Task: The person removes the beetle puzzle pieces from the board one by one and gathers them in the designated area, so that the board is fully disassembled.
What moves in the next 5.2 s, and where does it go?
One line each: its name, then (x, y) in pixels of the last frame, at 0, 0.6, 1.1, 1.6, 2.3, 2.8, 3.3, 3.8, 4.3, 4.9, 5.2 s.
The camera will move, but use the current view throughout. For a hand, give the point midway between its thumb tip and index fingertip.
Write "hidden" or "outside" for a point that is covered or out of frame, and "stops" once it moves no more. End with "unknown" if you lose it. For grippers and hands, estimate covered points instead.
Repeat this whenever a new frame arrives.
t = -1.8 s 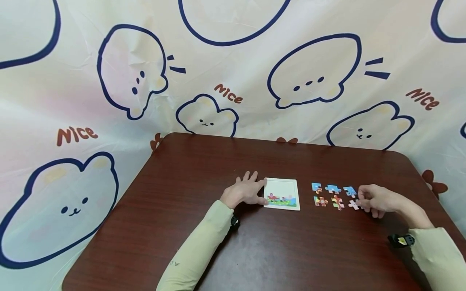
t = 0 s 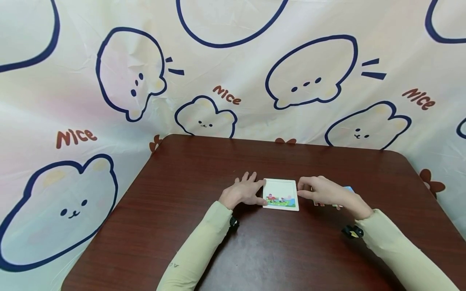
right hand: (294, 195) (279, 195) (270, 198) (267, 200) (267, 200) (267, 200) (266, 200) (267, 200) (268, 199) (269, 196) (270, 194)

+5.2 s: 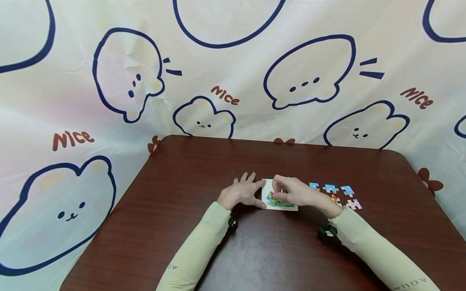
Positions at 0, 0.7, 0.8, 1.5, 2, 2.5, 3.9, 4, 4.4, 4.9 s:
red and green puzzle piece: (272, 198) (293, 197) (297, 198) (313, 206) (321, 215) stops
right hand: (269, 195) (290, 194) (293, 195) (308, 202) (314, 210) (315, 212) (288, 200) (286, 200) (281, 200) (277, 201)

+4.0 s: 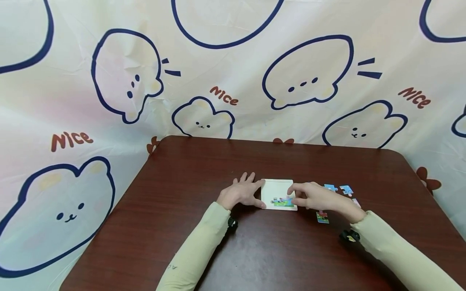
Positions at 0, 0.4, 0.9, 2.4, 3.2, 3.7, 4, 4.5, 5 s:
green and purple puzzle piece: (279, 202) (279, 202) (279, 202) (278, 202) (280, 200) (283, 199) (288, 198) (307, 198) (322, 204)
right hand: (285, 200) (280, 200) (277, 201) (276, 202) (278, 200) (282, 199) (287, 197) (306, 197) (320, 202)

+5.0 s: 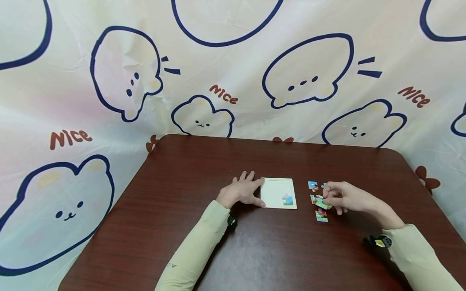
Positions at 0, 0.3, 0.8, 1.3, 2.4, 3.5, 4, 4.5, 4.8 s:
green and purple puzzle piece: (322, 203) (330, 206) (336, 212) (339, 216) stops
right hand: (320, 201) (326, 203) (333, 208) (335, 213) (312, 199) (289, 201) (284, 201) stops

